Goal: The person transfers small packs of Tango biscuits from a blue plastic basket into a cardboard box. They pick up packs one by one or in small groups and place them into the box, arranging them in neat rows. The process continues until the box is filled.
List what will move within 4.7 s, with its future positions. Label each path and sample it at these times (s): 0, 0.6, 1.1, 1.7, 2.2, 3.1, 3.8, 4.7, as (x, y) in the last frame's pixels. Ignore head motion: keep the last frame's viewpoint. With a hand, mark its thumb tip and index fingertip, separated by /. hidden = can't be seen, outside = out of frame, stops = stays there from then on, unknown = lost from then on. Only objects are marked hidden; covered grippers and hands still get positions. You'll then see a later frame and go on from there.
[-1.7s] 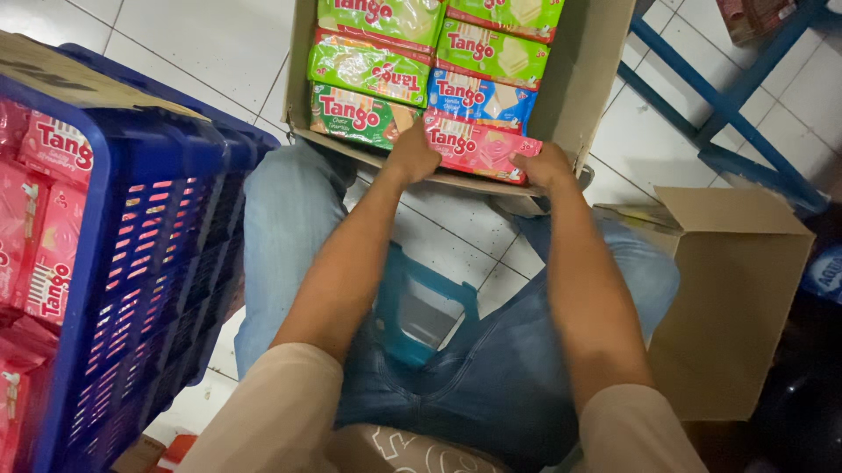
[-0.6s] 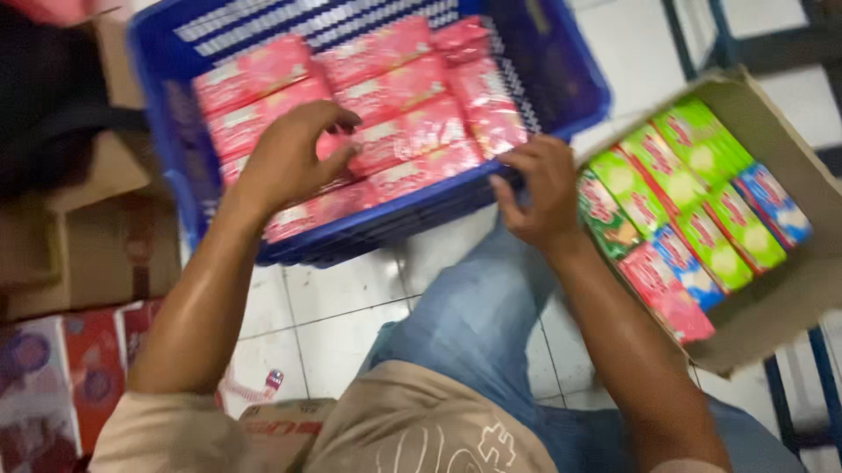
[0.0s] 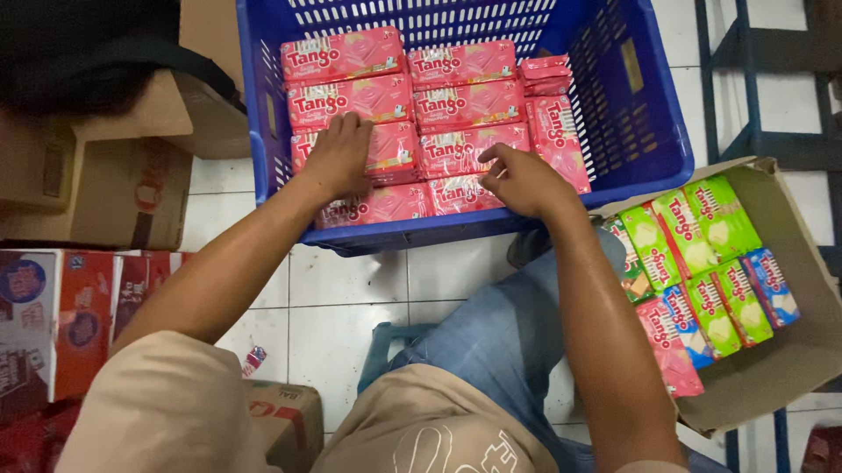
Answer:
pink Tango biscuit stack: (355, 152) (386, 159) (817, 242) (731, 337) (725, 341) (747, 344) (752, 342) (736, 338)
left hand: (367, 193)/(369, 135) (384, 207)/(385, 137) (713, 257)/(761, 197) (694, 342)/(739, 339) (687, 363)/(734, 349) (670, 378)/(740, 381) (681, 371)/(739, 375) (666, 359)/(712, 365)
right hand: (485, 188)/(483, 169) (577, 199)/(586, 180) (811, 356)/(841, 344) (828, 389)/outside (825, 385)/outside (834, 384)/outside (835, 384)/outside (831, 381)/outside

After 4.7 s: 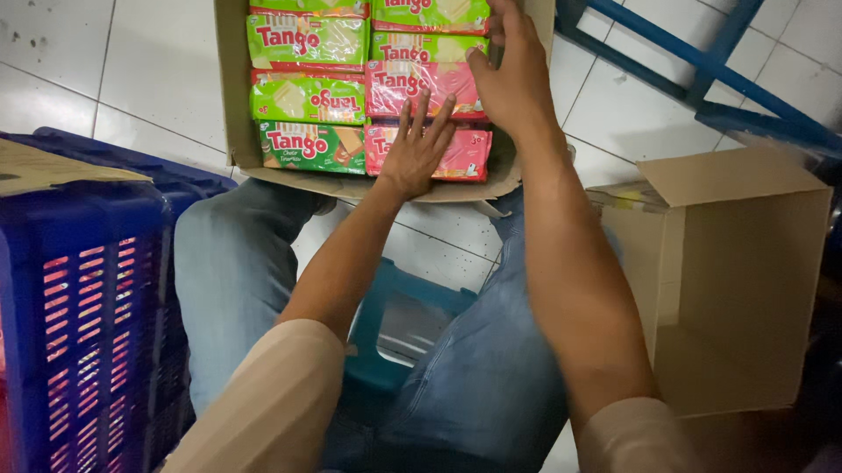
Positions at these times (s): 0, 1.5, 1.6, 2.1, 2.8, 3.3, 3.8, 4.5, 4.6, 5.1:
pink Tango biscuit stack: (428, 91) (424, 81) (425, 81) (424, 79) (434, 89) (436, 108) stops
left hand: (431, 172)/(455, 129) (440, 190)/(448, 138) (440, 192)/(449, 136) (438, 192)/(450, 128) (401, 104)/(401, 57) (402, 124)/(405, 82) (216, 199)/(222, 189) outside outside outside
right hand: (476, 59)/(482, 11) (469, 54)/(480, 9) (469, 56)/(480, 10) (467, 57)/(475, 12) (466, 161)/(449, 142) (478, 178)/(457, 168) (466, 179)/(452, 166) outside outside outside

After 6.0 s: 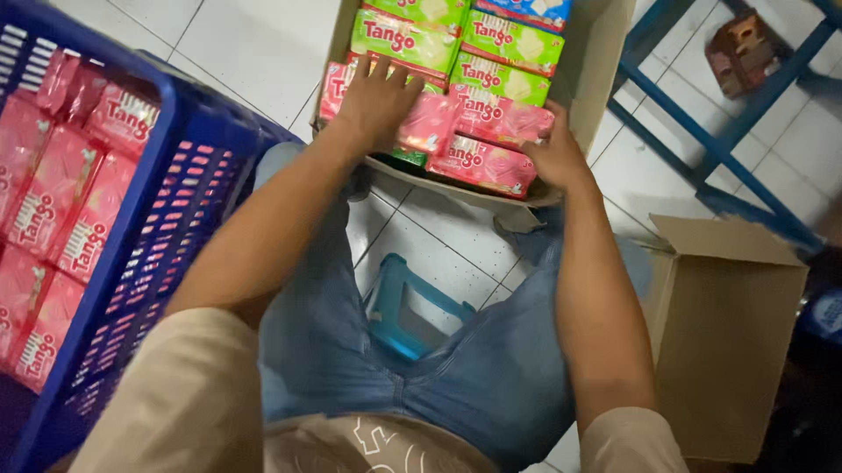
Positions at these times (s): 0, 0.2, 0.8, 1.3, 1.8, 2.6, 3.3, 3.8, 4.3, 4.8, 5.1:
pink Tango biscuit stack: (388, 108) (381, 115) (388, 129) (392, 126) (394, 133) stops
pink Tango biscuit stack: hidden hidden hidden hidden hidden outside outside (308, 102) (407, 56) stops
left hand: (397, 146)/(418, 88) (388, 141)/(414, 92) (406, 133)/(414, 117) (405, 165)/(416, 116) (382, 165)/(387, 136) outside outside (345, 130)/(357, 26) (402, 90)/(432, 45) (425, 107)/(436, 50) (425, 120)/(436, 56)
right hand: (524, 148)/(546, 110) (522, 142)/(546, 104) (516, 145)/(539, 107) (515, 143)/(535, 108) (487, 148)/(488, 118) (147, 272)/(108, 233) (165, 257)/(104, 227) (489, 161)/(504, 106) (504, 124)/(521, 79) (494, 131)/(504, 100) (448, 178)/(433, 172)

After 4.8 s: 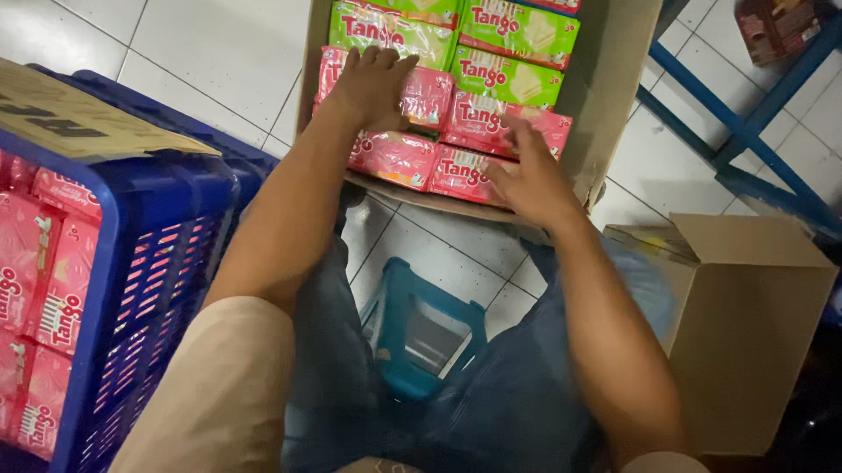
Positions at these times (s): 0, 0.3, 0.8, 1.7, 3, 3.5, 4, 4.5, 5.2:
pink Tango biscuit stack: (384, 89) (384, 90) (384, 90) (368, 165) stops
cardboard box of biscuits: (474, 81) (475, 82) (470, 75) (459, 100) (465, 91) (464, 95) (459, 121) (459, 143) (452, 139)
left hand: (407, 131)/(416, 61) (408, 144)/(416, 67) (417, 132)/(417, 66) (404, 265)/(400, 241) (398, 240)/(402, 230) (404, 235)/(404, 240) (403, 253)/(401, 253) (403, 255)/(402, 257) outside
right hand: (489, 170)/(499, 129) (438, 212)/(421, 202) (441, 220)/(423, 180) (473, 261)/(470, 234) (486, 252)/(482, 233) (488, 252)/(487, 254) (472, 278)/(474, 284) (472, 290)/(473, 291) (479, 269)/(479, 271)

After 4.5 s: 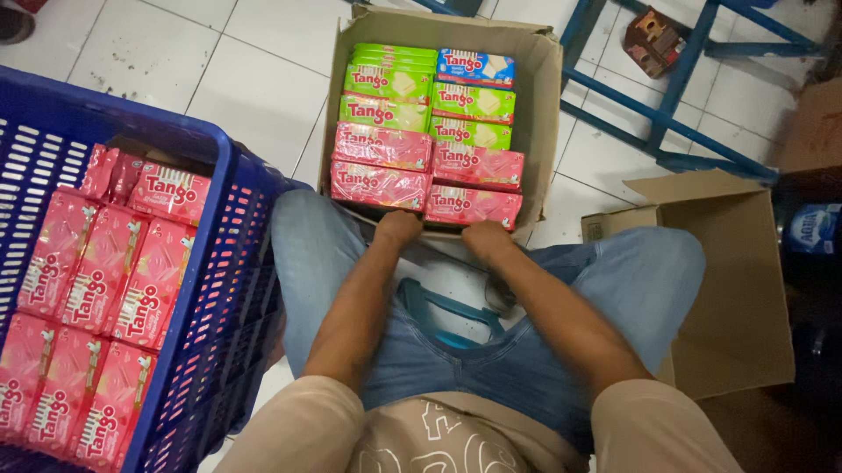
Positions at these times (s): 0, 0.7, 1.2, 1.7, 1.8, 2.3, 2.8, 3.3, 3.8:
left hand: (413, 229)/(412, 235) (524, 287)/(526, 276) unknown
right hand: (475, 245)/(476, 250) (477, 226)/(478, 232) (455, 240)/(456, 240) (444, 222)/(445, 208) (448, 226)/(445, 206) (449, 213)/(429, 198) (440, 212)/(430, 197) (183, 204)/(170, 193) (173, 242)/(135, 168)

